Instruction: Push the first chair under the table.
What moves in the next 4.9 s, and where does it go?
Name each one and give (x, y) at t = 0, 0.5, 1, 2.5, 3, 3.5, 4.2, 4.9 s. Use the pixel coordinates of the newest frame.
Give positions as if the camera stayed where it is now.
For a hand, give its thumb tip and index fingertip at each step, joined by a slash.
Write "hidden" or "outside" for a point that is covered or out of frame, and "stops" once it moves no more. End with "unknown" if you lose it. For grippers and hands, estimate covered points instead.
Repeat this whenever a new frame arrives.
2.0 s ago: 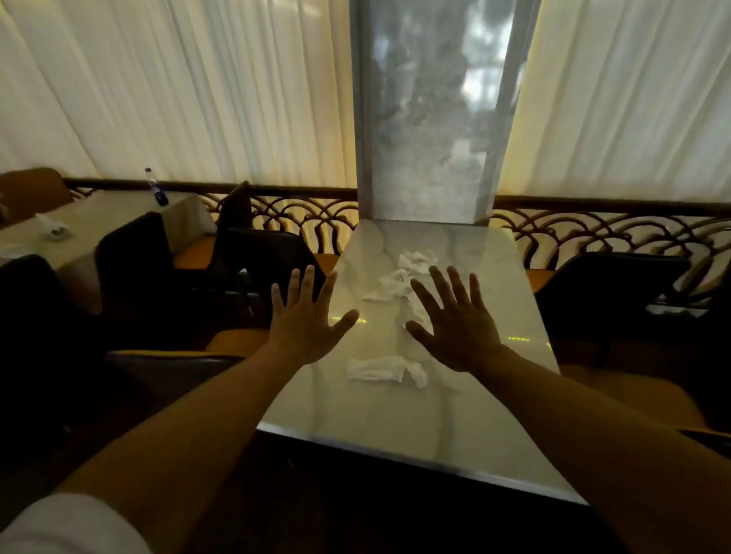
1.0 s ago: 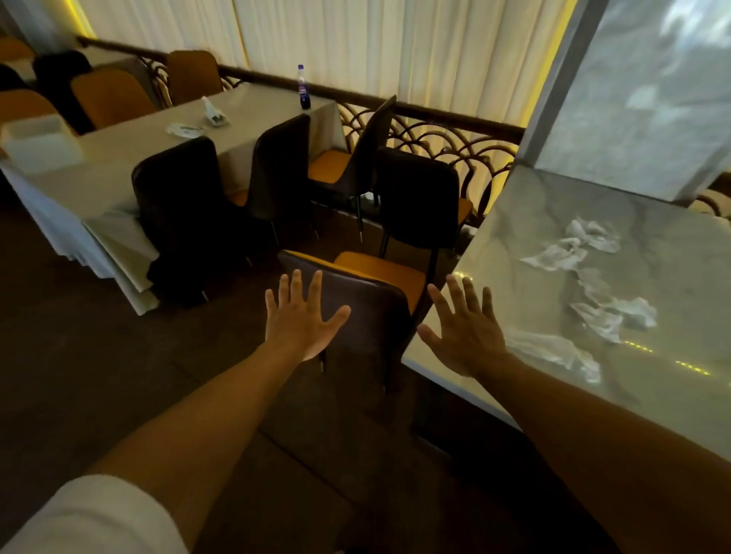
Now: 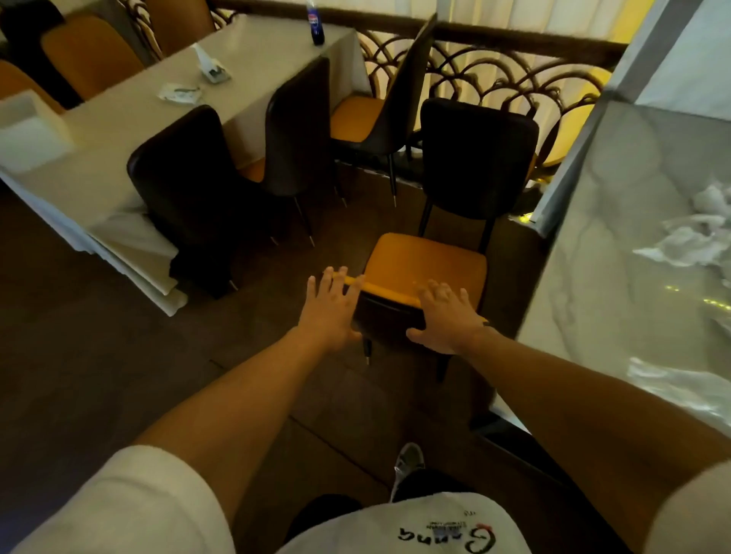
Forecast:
orange chair with dark back: (409, 286) (411, 284) (407, 285) (400, 303) (399, 283) (397, 268) (389, 254) (377, 240)
left hand: (363, 331)/(358, 270) (358, 315)/(380, 280) (367, 311)/(391, 287) (329, 311)/(353, 301) (326, 271)/(354, 265) (322, 248)/(347, 249) (313, 219)/(340, 223) (312, 189)/(330, 201)
right hand: (407, 330)/(416, 280) (411, 327)/(420, 301) (409, 333)/(415, 289) (353, 339)/(362, 328) (343, 300)/(353, 281) (333, 281)/(352, 267) (318, 252)/(336, 243) (301, 217)/(319, 214)

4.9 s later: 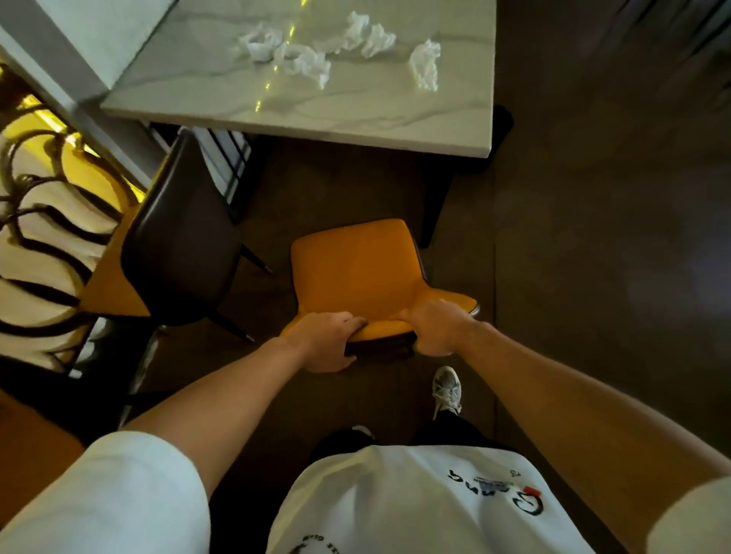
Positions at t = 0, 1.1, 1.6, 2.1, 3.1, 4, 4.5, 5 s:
orange chair with dark back: (363, 283) (371, 208) (358, 200) (340, 211) (360, 200) (358, 166) (355, 156) (358, 150)
left hand: (358, 351)/(370, 316) (340, 262)/(349, 229) (321, 252)/(333, 230) (316, 257)/(328, 233) (337, 248)/(333, 230) (342, 204)/(345, 190) (343, 188)/(345, 178) (346, 176)/(348, 164)
right hand: (413, 342)/(392, 325) (388, 256)/(380, 240) (372, 245)/(368, 231) (356, 268)/(361, 248) (368, 255)/(375, 242) (358, 209)/(369, 191) (359, 188)/(369, 174) (361, 175)/(374, 164)

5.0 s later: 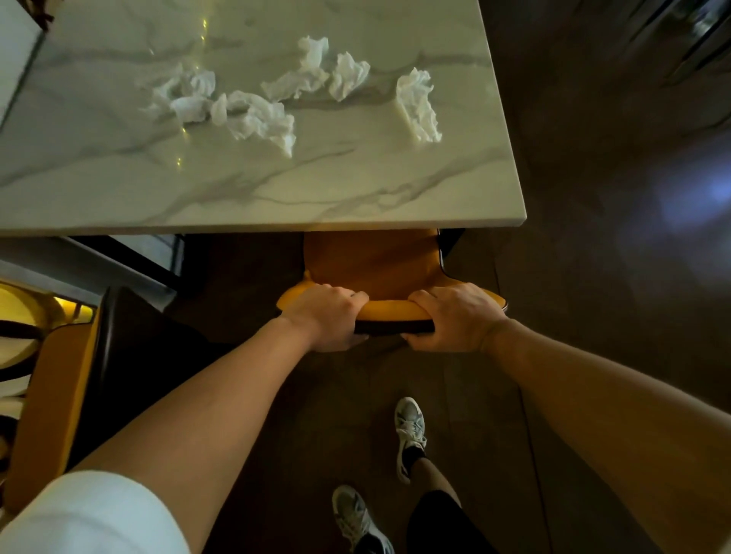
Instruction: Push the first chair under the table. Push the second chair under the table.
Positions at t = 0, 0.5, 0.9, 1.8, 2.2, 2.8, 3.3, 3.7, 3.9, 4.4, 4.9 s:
orange chair with dark back: (383, 283) (379, 276) (380, 277) (385, 266) (387, 261) (388, 254) (384, 253) (381, 251) (378, 249) (384, 242) (384, 242)
orange chair with dark back: (97, 388) (97, 388) (97, 388) (97, 388) (97, 388) (97, 388) (97, 388) (97, 388) (97, 388) (97, 388) (123, 392)
left hand: (373, 325)/(369, 300) (373, 317)/(369, 286) (379, 325)/(368, 276) (373, 278)/(355, 255) (376, 261)/(358, 237) (378, 242)/(358, 221) (377, 243)/(355, 225) (377, 249)/(361, 220) (362, 253)/(353, 215) (221, 345)/(188, 314) (106, 449)/(38, 454)
right hand: (402, 333)/(407, 297) (400, 323)/(407, 287) (410, 321)/(425, 286) (407, 278)/(420, 254) (408, 264)/(422, 240) (410, 247)/(427, 227) (411, 245)/(428, 223) (411, 247)/(425, 220) (419, 253)/(417, 214) (279, 310)/(245, 262) (139, 391)/(77, 373)

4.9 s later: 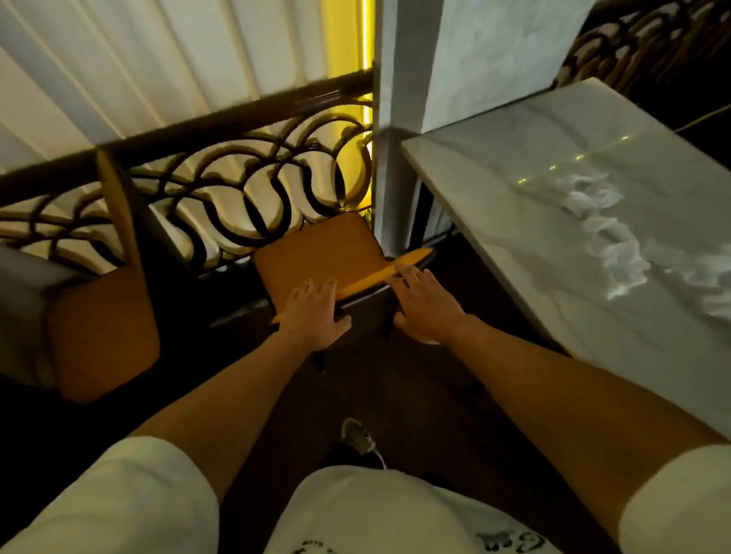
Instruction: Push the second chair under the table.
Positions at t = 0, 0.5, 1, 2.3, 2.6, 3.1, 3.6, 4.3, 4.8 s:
orange chair with dark back: (337, 274) (334, 278) (332, 276) (360, 306) (362, 303) (382, 313) (384, 309) (374, 314) (375, 305)
left hand: (352, 315)/(333, 280) (345, 319)/(342, 297) (344, 319)/(342, 290) (336, 382)/(342, 347) (329, 373)/(337, 346) (307, 352)/(332, 337) (308, 341)/(330, 330) (263, 316)/(290, 311) (273, 290)/(303, 284)
right hand: (393, 314)/(387, 272) (390, 298)/(379, 280) (389, 295)/(386, 285) (383, 384)/(381, 362) (377, 378)/(376, 364) (350, 378)/(360, 366) (336, 369)/(358, 357) (278, 348)/(305, 348) (286, 322)/(310, 316)

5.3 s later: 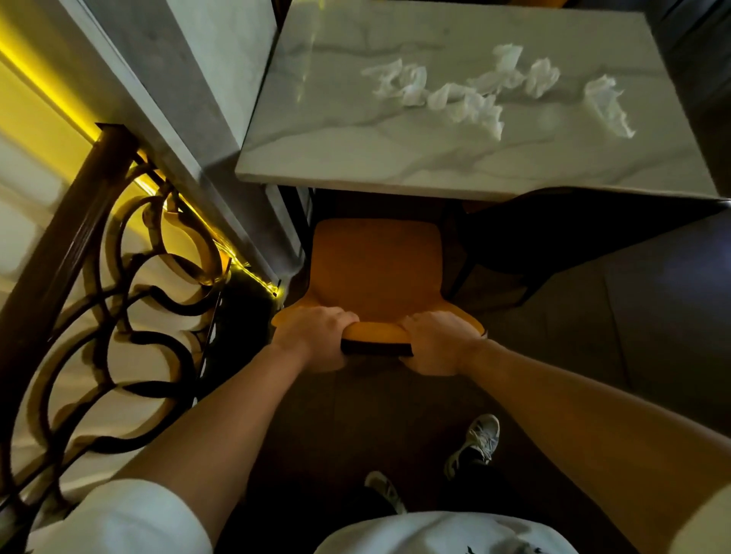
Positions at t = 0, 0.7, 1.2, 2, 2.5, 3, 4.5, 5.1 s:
orange chair with dark back: (377, 288) (375, 250) (377, 230) (373, 227) (373, 229) (375, 221) (367, 197) (370, 200)
left hand: (357, 346)/(361, 319) (357, 283)/(359, 265) (356, 249)/(360, 234) (352, 244)/(359, 228) (368, 249)/(359, 225) (367, 228)/(348, 218) (358, 185)/(341, 174) (358, 194)/(349, 180)
right hand: (398, 355)/(400, 338) (392, 292)/(394, 277) (392, 256)/(391, 243) (390, 247)/(400, 230) (388, 250)/(399, 228) (385, 231)/(397, 216) (378, 190)/(394, 181) (384, 197)/(392, 182)

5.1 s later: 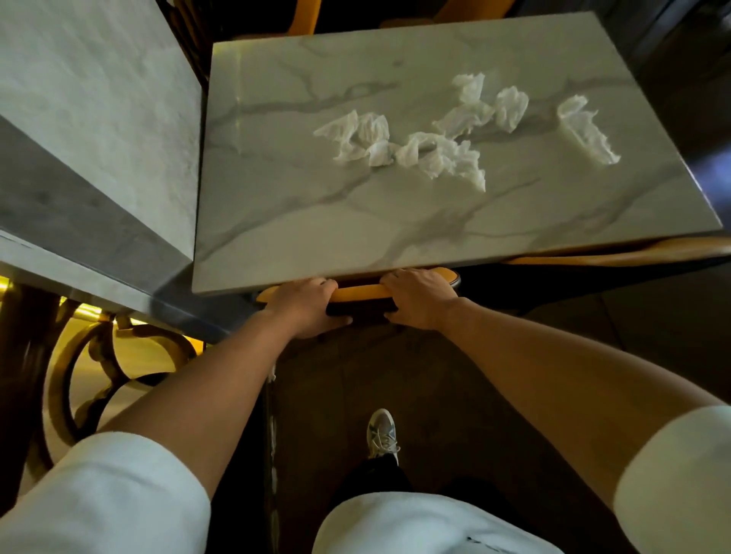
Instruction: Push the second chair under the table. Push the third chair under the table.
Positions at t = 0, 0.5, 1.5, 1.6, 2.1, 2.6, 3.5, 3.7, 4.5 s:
orange chair with dark back: (360, 297) (343, 293) (469, 276) (469, 276) hidden hidden hidden hidden hidden
left hand: (352, 317)/(336, 295) (455, 292)/(460, 268) outside/(723, 356) outside outside outside outside/(722, 58) outside/(698, 30) outside
right hand: (382, 312)/(386, 287) (462, 322)/(465, 280) outside outside outside outside outside outside outside

